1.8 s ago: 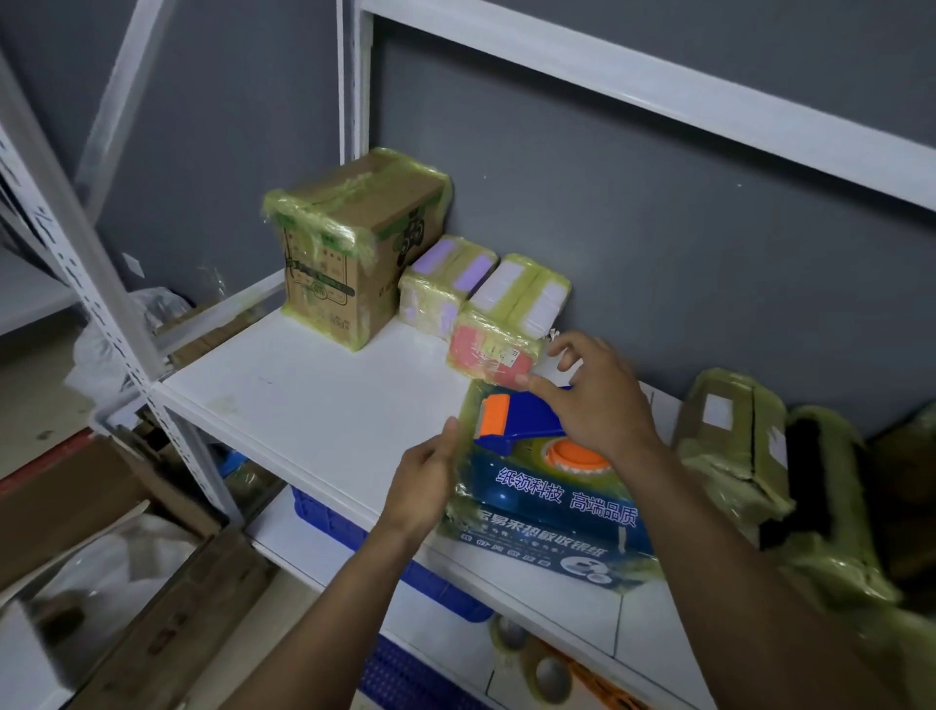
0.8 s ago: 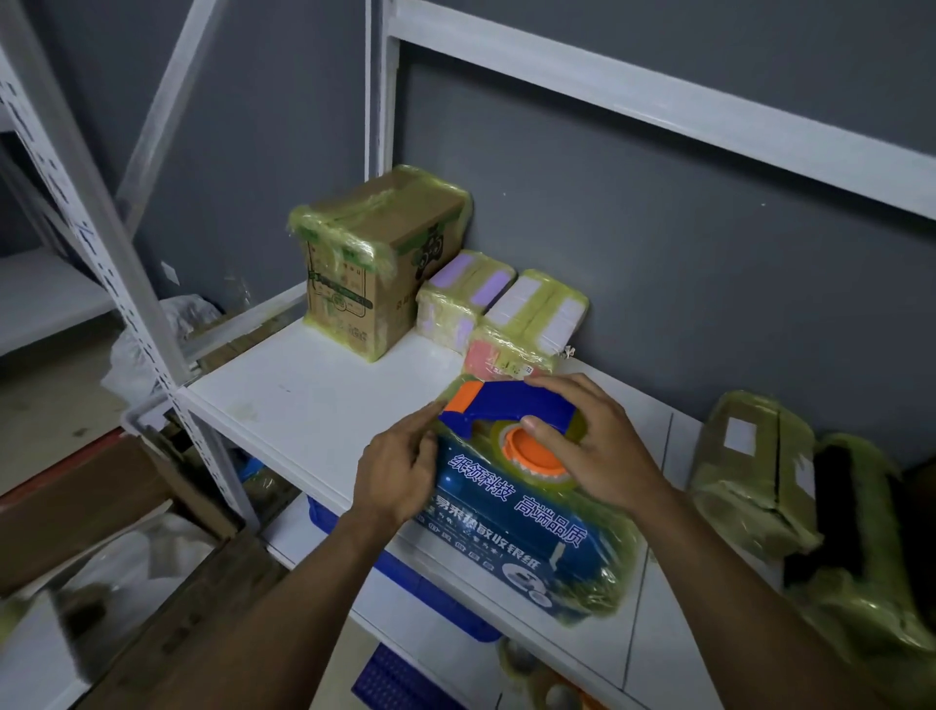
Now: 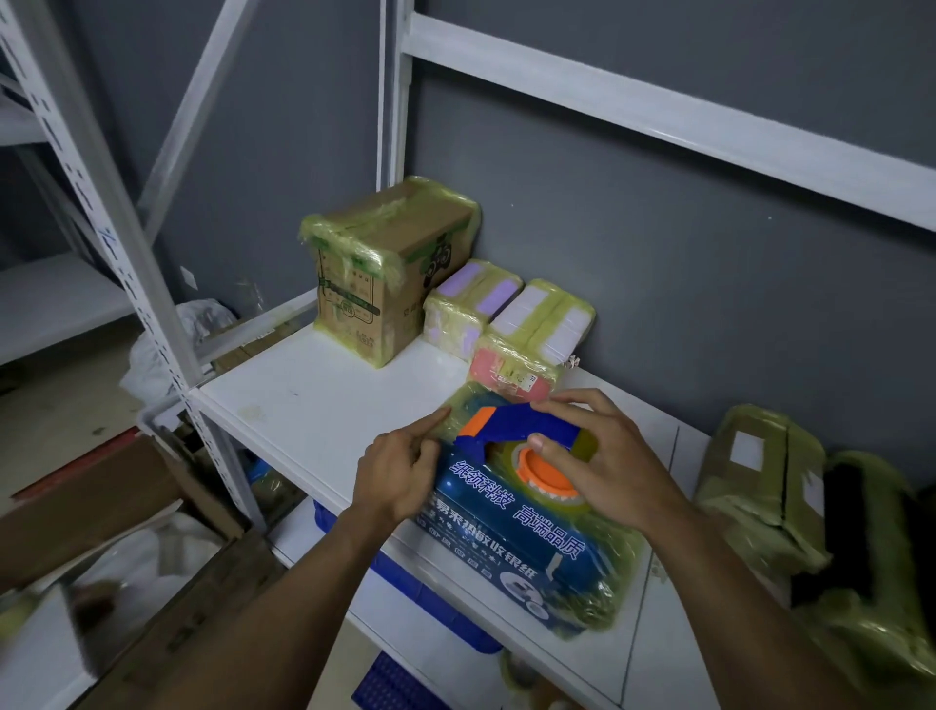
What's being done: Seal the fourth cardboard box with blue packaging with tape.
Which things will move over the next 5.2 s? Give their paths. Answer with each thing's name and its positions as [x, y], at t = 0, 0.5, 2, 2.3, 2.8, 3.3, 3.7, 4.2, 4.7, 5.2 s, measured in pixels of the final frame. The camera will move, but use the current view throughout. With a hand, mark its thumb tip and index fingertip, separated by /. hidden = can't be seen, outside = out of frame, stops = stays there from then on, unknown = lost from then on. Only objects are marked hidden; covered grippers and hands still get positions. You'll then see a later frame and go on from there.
blue printed cardboard box: [524, 515] [523, 515] [482, 495] [479, 498] [445, 481] [442, 477] [442, 467] [445, 469] [446, 465] [439, 462]
blue and orange tape dispenser: [529, 442] [535, 439] [555, 463] [553, 470] [509, 450] [521, 456] [517, 454] [522, 460] [539, 475] [548, 481]
left hand: [427, 436]/[449, 403] [441, 443]/[458, 415] [436, 435]/[455, 419] [441, 440]/[457, 422] [431, 444]/[453, 411] [423, 442]/[444, 414] [430, 430]/[453, 395] [439, 451]/[463, 408] [442, 451]/[468, 407] [448, 461]/[475, 422]
right hand: [536, 438]/[533, 402] [546, 436]/[543, 402] [553, 449]/[549, 423] [549, 456]/[547, 429] [509, 430]/[507, 409] [517, 448]/[516, 423] [512, 433]/[511, 409] [516, 446]/[516, 423] [532, 462]/[532, 434] [546, 468]/[547, 436]

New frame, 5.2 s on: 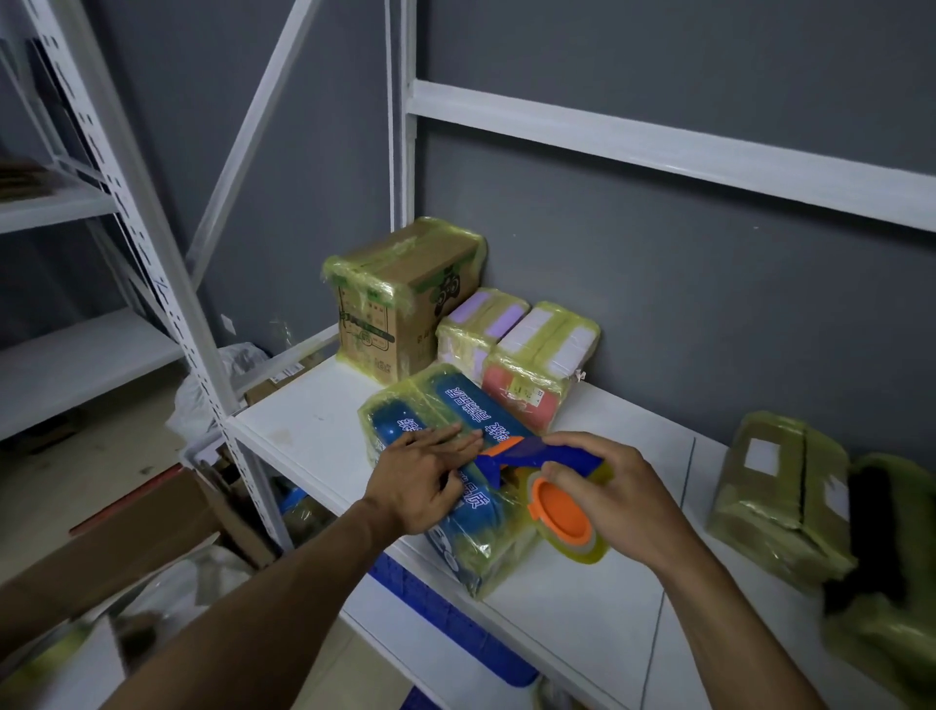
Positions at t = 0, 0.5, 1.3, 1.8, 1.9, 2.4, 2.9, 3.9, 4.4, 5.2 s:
blue printed cardboard box: [450, 471] [453, 471] [462, 470] [465, 466] [464, 467] [467, 467] [470, 460] stops
blue and orange tape dispenser: [547, 480] [554, 495] [577, 523] [608, 560] [609, 565] [602, 576] [623, 611] [641, 660] [598, 625] [585, 594]
left hand: [458, 470]/[483, 434] [470, 487]/[501, 441] [485, 500]/[518, 461] [491, 490]/[511, 466] [490, 494]/[513, 466] [515, 540]/[535, 481] [508, 532]/[529, 475] [542, 518]/[536, 492] [544, 520]/[535, 468] [543, 523]/[533, 477]
right hand: [545, 468]/[545, 438] [555, 487]/[552, 454] [582, 521]/[580, 476] [606, 564]/[606, 517] [609, 573]/[608, 521] [593, 581]/[580, 511] [597, 603]/[591, 540] [615, 661]/[610, 589] [575, 622]/[567, 567] [544, 579]/[562, 564]

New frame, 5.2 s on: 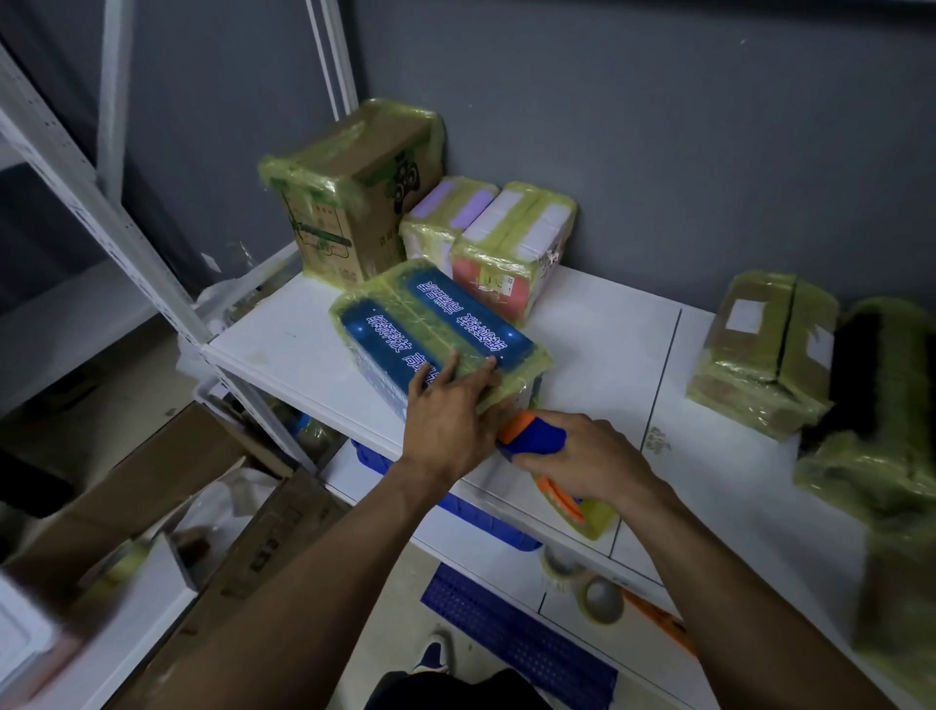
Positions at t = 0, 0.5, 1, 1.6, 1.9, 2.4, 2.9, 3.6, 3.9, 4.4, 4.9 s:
blue printed cardboard box: [437, 348] [405, 337] [402, 332] [394, 326] [394, 326] [394, 326] [394, 326] [394, 326] [394, 326] [394, 326] [395, 314]
blue and orange tape dispenser: [550, 460] [557, 419] [531, 428] [435, 417] [433, 418] [431, 412] [424, 414] [382, 398] [390, 390] [388, 381] [390, 380]
left hand: [505, 400]/[496, 360] [432, 427]/[423, 364] [415, 402]/[408, 341] [381, 376]/[389, 369] [378, 370]/[384, 372] [369, 365]/[375, 374] [332, 365]/[336, 371] [293, 396]/[291, 392] [322, 390]/[318, 385] [342, 379]/[336, 361] [358, 387]/[370, 353]
right hand: [508, 451]/[529, 437] [533, 421]/[565, 413] [511, 442]/[527, 458] [417, 429]/[444, 431] [417, 431]/[444, 423] [419, 400]/[442, 415] [404, 405]/[433, 412] [340, 416]/[416, 375] [354, 408]/[423, 357] [345, 400]/[418, 355] [354, 393]/[421, 359]

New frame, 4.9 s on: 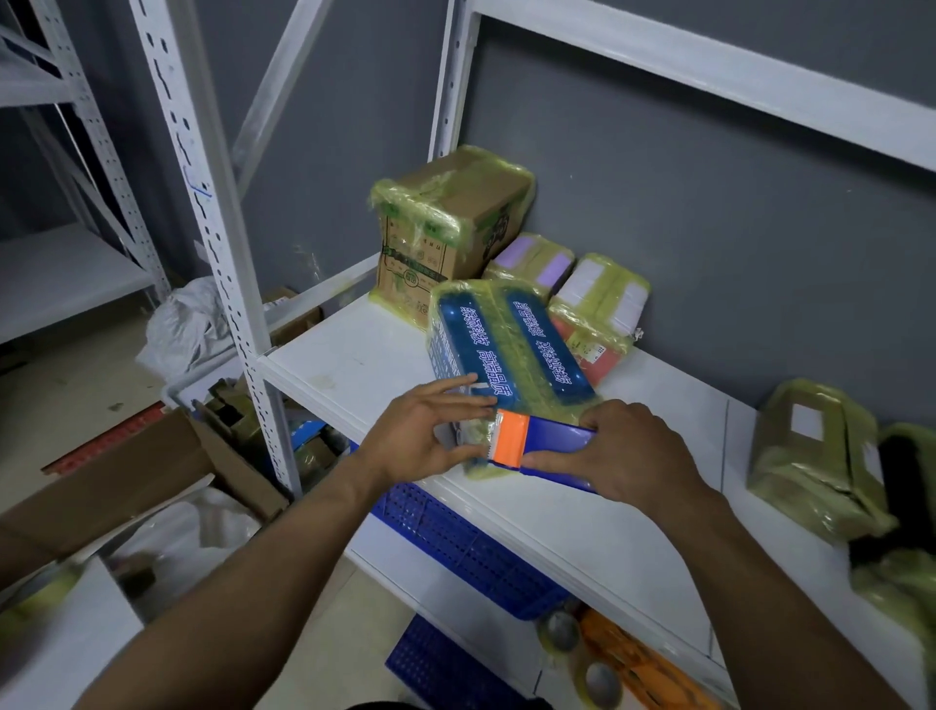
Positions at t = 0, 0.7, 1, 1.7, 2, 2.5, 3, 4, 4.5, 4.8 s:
blue printed cardboard box: [507, 369] [500, 382] [498, 383] [497, 382] [502, 392] [495, 391] [497, 390] [491, 391] stops
blue and orange tape dispenser: [550, 448] [586, 452] [577, 445] [582, 451] [593, 471] [588, 461] [592, 464] [612, 482] [608, 491] [625, 499]
left hand: [489, 444]/[493, 408] [467, 461]/[476, 417] [462, 459]/[483, 426] [484, 458]/[491, 431] [473, 461]/[479, 437] [494, 477]/[494, 438] [504, 465]/[508, 440] [491, 473]/[514, 440] [511, 474]/[517, 447] [494, 458]/[498, 438]
right hand: [526, 460]/[570, 428] [561, 462]/[611, 432] [549, 460]/[596, 420] [549, 462]/[605, 441] [561, 479]/[615, 462] [554, 470]/[609, 444] [557, 469]/[617, 463] [580, 483]/[636, 483] [581, 492]/[623, 494] [599, 503]/[646, 499]

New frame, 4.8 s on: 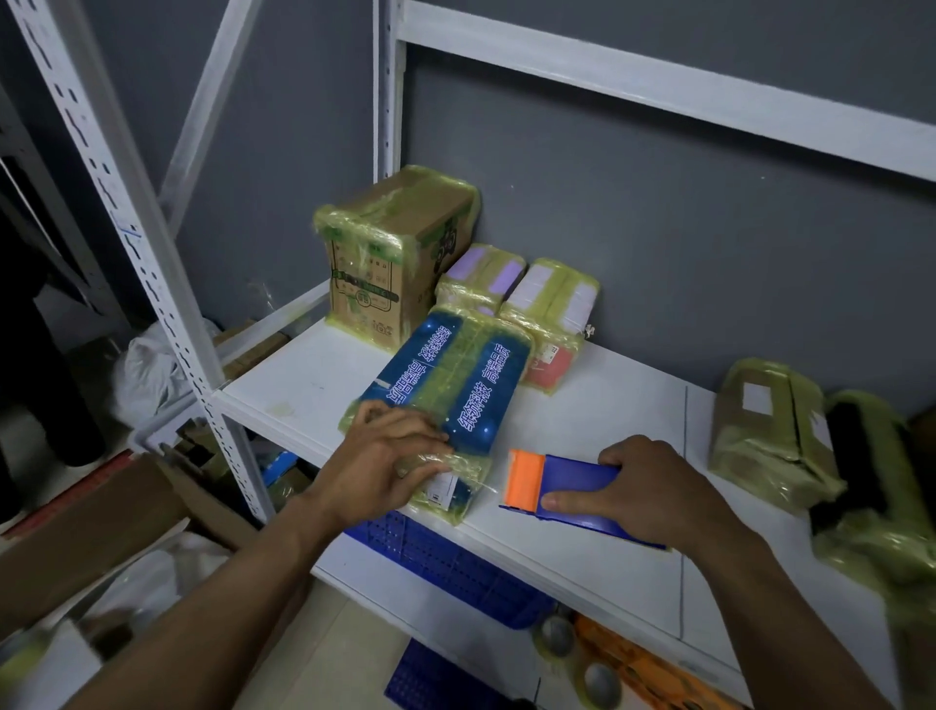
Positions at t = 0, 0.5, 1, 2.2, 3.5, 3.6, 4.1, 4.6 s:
blue printed cardboard box: [443, 404] [443, 398] [434, 402] [438, 406] [422, 401] [420, 403] [429, 415] [468, 433]
blue and orange tape dispenser: [572, 490] [554, 484] [538, 497] [566, 527] [502, 492] [515, 476] [583, 481] [622, 486]
left hand: [446, 466]/[450, 446] [464, 472]/[475, 442] [456, 480]/[446, 453] [470, 496]/[433, 464] [465, 467]/[440, 421] [456, 465]/[433, 417] [409, 485]/[412, 421] [382, 453]/[420, 419]
right hand: [545, 497]/[595, 488] [522, 489]/[575, 481] [511, 505]/[568, 506] [529, 529]/[590, 533] [476, 493]/[529, 507] [492, 475]/[540, 490] [568, 455]/[583, 505] [619, 456]/[617, 501]

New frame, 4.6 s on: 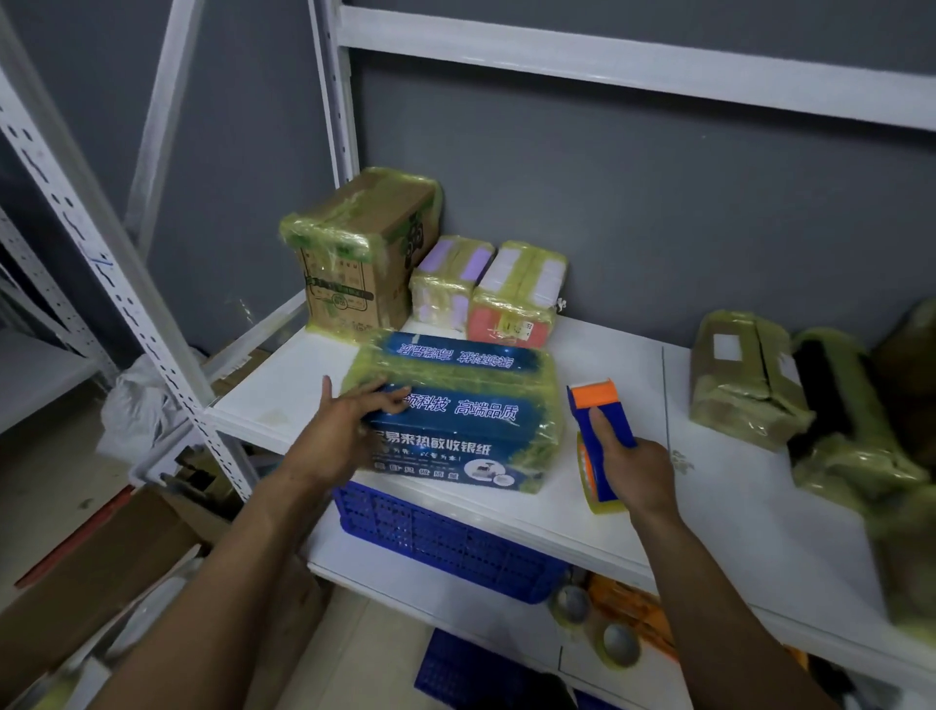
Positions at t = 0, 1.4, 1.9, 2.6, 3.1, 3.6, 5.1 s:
blue printed cardboard box: [453, 410] [448, 378] stops
blue and orange tape dispenser: [604, 441] [564, 492] [529, 509] [523, 511] [514, 500] [515, 480] [479, 433]
left hand: [375, 441]/[406, 403] [457, 466]/[459, 438] [468, 465]/[479, 474] [465, 475]/[475, 484] [441, 458]/[449, 480] [354, 443]/[365, 460] [401, 463]/[396, 432]
right hand: [598, 412]/[602, 456] [556, 480]/[572, 513] [525, 513]/[537, 518] [510, 521]/[528, 519] [506, 506]/[522, 501] [508, 489]/[529, 481] [454, 445]/[499, 411]

